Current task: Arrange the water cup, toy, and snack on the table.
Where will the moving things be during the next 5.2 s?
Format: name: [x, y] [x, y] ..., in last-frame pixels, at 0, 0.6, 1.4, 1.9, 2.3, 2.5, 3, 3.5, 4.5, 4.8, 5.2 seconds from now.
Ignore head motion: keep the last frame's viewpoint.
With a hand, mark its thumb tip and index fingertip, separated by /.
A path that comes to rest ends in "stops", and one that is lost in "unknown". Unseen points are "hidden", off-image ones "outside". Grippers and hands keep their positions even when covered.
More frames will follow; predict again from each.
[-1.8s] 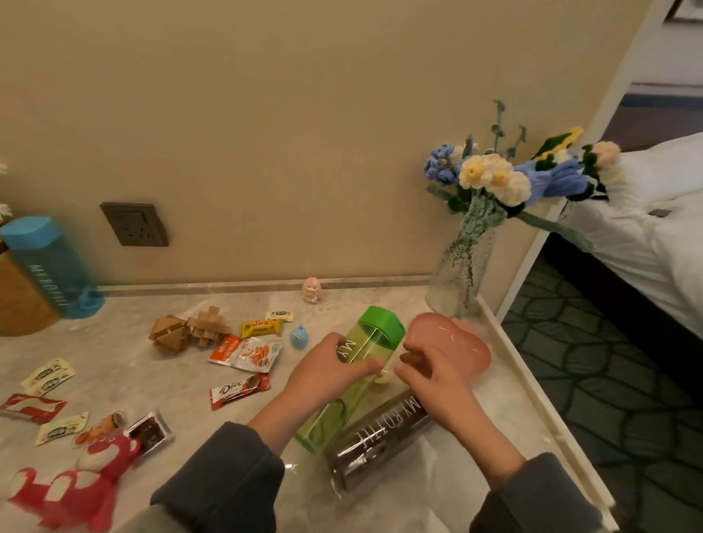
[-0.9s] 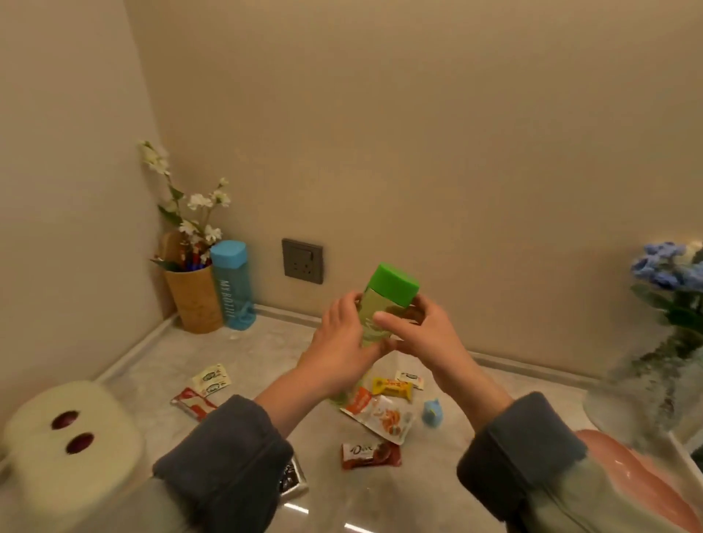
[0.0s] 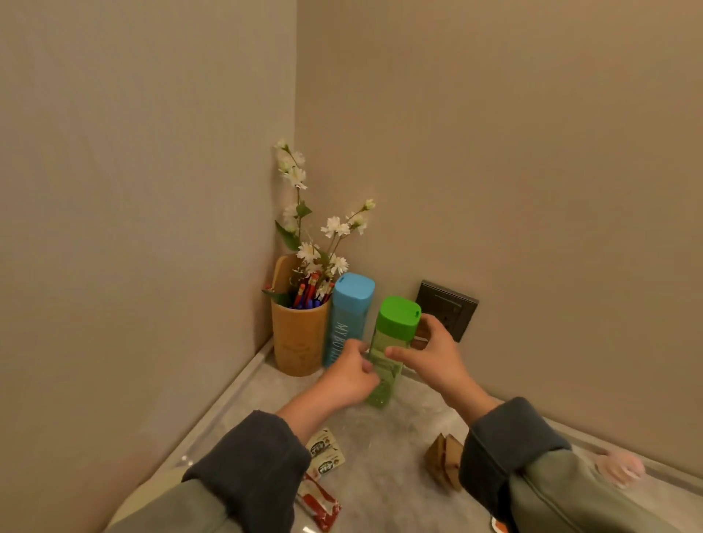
green water bottle: [391, 349] [383, 334] [378, 337] stops
black water bottle: outside outside outside outside outside outside outside [535, 439] [416, 346] stops
left hand: [374, 374]/[366, 347] [370, 378]/[362, 359] [543, 458]/[532, 424] outside outside outside outside [556, 484]/[524, 403] [413, 395]/[391, 371] [414, 397]/[395, 372] [417, 402]/[407, 382]
right hand: [383, 352]/[405, 318] [375, 339]/[396, 306] [608, 449]/[607, 426] outside outside outside outside [569, 456]/[566, 411] [412, 365]/[429, 333] [411, 362]/[427, 331] [433, 379]/[442, 357]

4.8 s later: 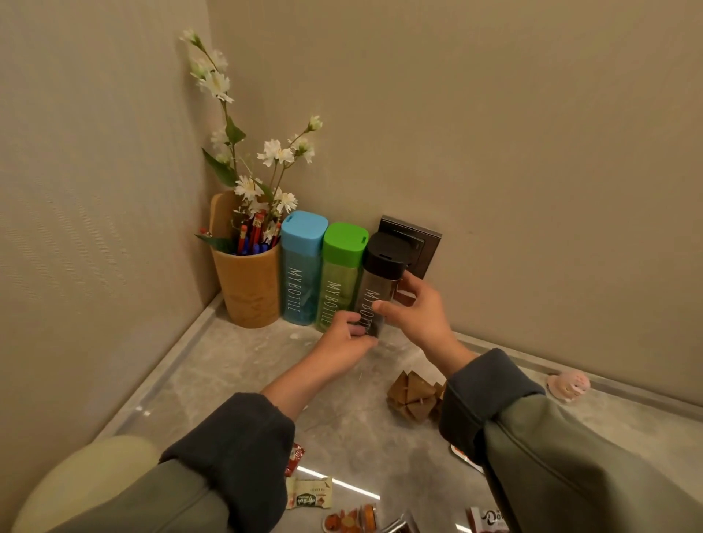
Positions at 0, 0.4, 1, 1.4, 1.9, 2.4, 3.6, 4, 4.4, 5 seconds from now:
faceted wooden puzzle: [412, 396] [412, 396] [418, 400] [414, 364] hidden hidden [405, 336] stops
interlocking wooden burr puzzle: [449, 403] [449, 403] [447, 398] [450, 373] [449, 349] [458, 352] stops
red bear toy: hidden hidden hidden hidden hidden hidden outside outside outside [685, 424]
left hand: [376, 339]/[357, 316] [379, 343]/[370, 324] [424, 424]/[429, 373] [413, 370]/[427, 333] [405, 333]/[421, 308] [424, 341]/[440, 306] outside outside outside [627, 402]/[634, 388]
right hand: [372, 304]/[388, 271] [395, 320]/[404, 296] [435, 414]/[435, 368] [436, 385]/[446, 353] [443, 350]/[453, 333] [444, 359]/[471, 324] outside/[385, 532] outside outside/[510, 484] [664, 396]/[693, 374]

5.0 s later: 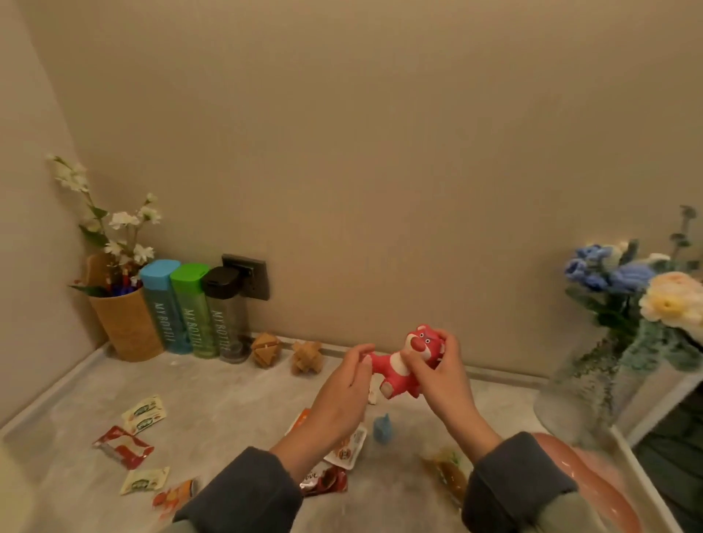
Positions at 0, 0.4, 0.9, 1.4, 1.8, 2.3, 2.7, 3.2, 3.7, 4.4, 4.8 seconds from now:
red bear toy: [404, 364] [435, 347] [418, 354] [406, 352] [414, 349] [402, 364] [384, 377] [376, 370] stops
small pink figurine: [401, 369] [403, 369] [380, 366] [347, 359] stops
small blue figurine: [382, 429] [382, 429] [382, 429] [382, 429] [382, 429] [401, 467] stops
yellow snack bar: [344, 404] [344, 404] [344, 404] [344, 404] [355, 430] [370, 464] [356, 457] stops
orange and white snack packet: [335, 442] [335, 442] [335, 442] [335, 442] [335, 442] [309, 425] [305, 436] stops
left hand: [368, 356]/[379, 346] [409, 366]/[411, 353] [385, 370]/[388, 355] [356, 359]/[352, 345] [380, 396]/[384, 381] [395, 437]/[404, 436] [375, 394]/[363, 412] [369, 393]/[361, 405] [355, 392]/[359, 395] [209, 449]/[215, 444] outside
right hand: [404, 349]/[427, 331] [438, 332]/[460, 325] [419, 340]/[439, 332] [406, 339]/[427, 328] [414, 336]/[440, 324] [399, 356]/[421, 335] [381, 375]/[385, 346] [374, 370]/[375, 340] [374, 366]/[401, 326] [265, 426]/[259, 410] [72, 507]/[65, 486]

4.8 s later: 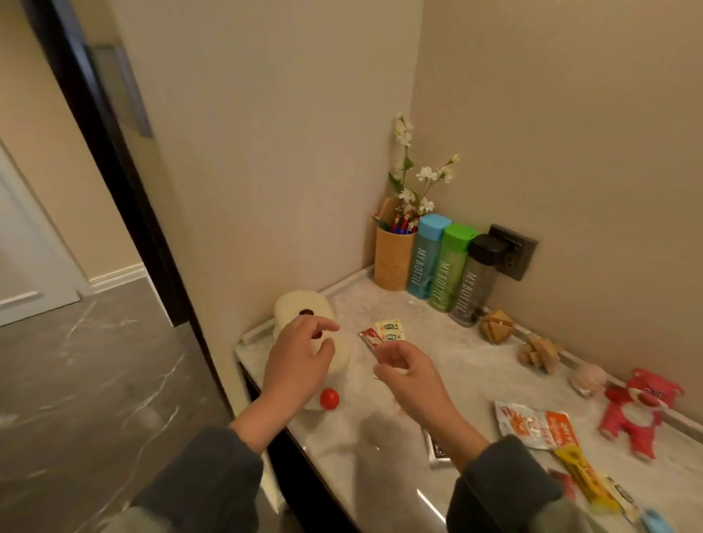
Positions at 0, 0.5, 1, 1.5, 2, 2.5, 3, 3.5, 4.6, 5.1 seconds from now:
cream tissue box with red knobs: [311, 343] [306, 345] [333, 361] [429, 437] [696, 505] outside outside outside outside outside
small blue figurine: [656, 521] [656, 521] [656, 521] [656, 521] [656, 521] [656, 521] [656, 521] [656, 521] outside [633, 493]
left hand: [330, 339]/[342, 328] [269, 325]/[297, 318] [311, 349]/[330, 332] [418, 458]/[441, 409] outside outside outside outside outside/[697, 526] [651, 511]/[649, 487]
right hand: [376, 366]/[373, 350] [280, 370]/[314, 332] [341, 352]/[356, 352] [487, 431]/[473, 449] outside outside outside outside outside outside/[677, 502]

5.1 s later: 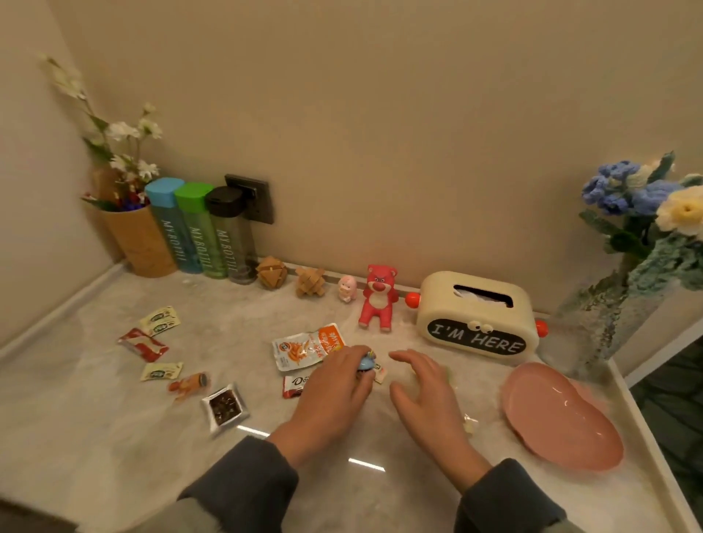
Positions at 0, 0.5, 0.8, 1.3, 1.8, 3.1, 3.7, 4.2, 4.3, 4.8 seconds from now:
small blue figurine: [366, 363] [197, 349] [158, 348] [206, 323] [371, 299] [448, 269] [462, 269] stops
small orange figurine: [188, 385] [185, 384] [184, 383] [252, 333] [432, 322] [513, 278] stops
left hand: [374, 370]/[374, 353] [212, 344]/[212, 342] [179, 343]/[167, 350] [202, 300]/[215, 327] [383, 303]/[378, 283] [452, 279]/[452, 263] [465, 283]/[464, 257] [467, 285]/[459, 253] [469, 285]/[455, 250] [413, 369]/[417, 339]
right hand: [392, 384]/[386, 354] [225, 374]/[225, 343] [174, 390]/[190, 365] [246, 339]/[247, 349] [430, 326]/[421, 331] [508, 281]/[514, 273] [504, 284]/[521, 269] [498, 300]/[532, 271] [498, 306]/[536, 274] [436, 375]/[444, 348]

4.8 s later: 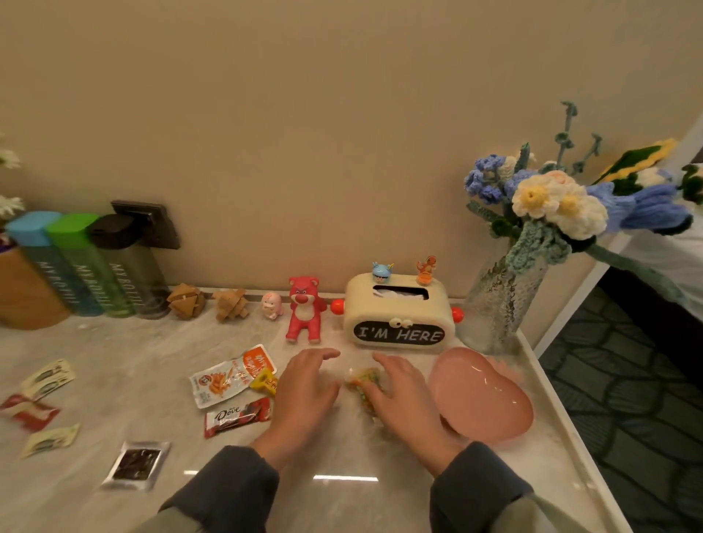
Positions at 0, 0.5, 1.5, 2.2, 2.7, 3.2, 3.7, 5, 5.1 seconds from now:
pink peach-shaped plate: [481, 395] [481, 395] [421, 434] [427, 428] stops
brown snack in clear wrapper: [368, 387] [386, 408] [427, 407] [427, 407] [445, 421] [445, 421] [445, 421] hidden hidden
yellow snack bar: [265, 382] [268, 389] hidden [397, 408] [395, 402] stops
Dove chocolate bar: [237, 416] [237, 416] [237, 416] [237, 416] [243, 420] [194, 394] [210, 372] [399, 427] [395, 426]
orange and white snack packet: [232, 376] [232, 376] [232, 376] [232, 376] [232, 376] [228, 375] [260, 392] [429, 429] [421, 426]
small white and green candy packet: hidden hidden [353, 437] hidden hidden hidden [337, 425] hidden hidden
left hand: [342, 376]/[341, 346] [314, 419]/[325, 378] [345, 409]/[370, 381] [386, 402]/[401, 374] [246, 423]/[255, 396] [190, 403]/[195, 385] [223, 373]/[221, 368] [395, 420]/[376, 370] [379, 414]/[364, 369]
right hand: [363, 379]/[370, 349] [371, 421]/[379, 365] [417, 409]/[422, 378] [424, 398]/[421, 367] [270, 386]/[260, 355] [237, 382]/[219, 348] [253, 377]/[273, 364] [425, 407]/[445, 366] [406, 397]/[417, 359]

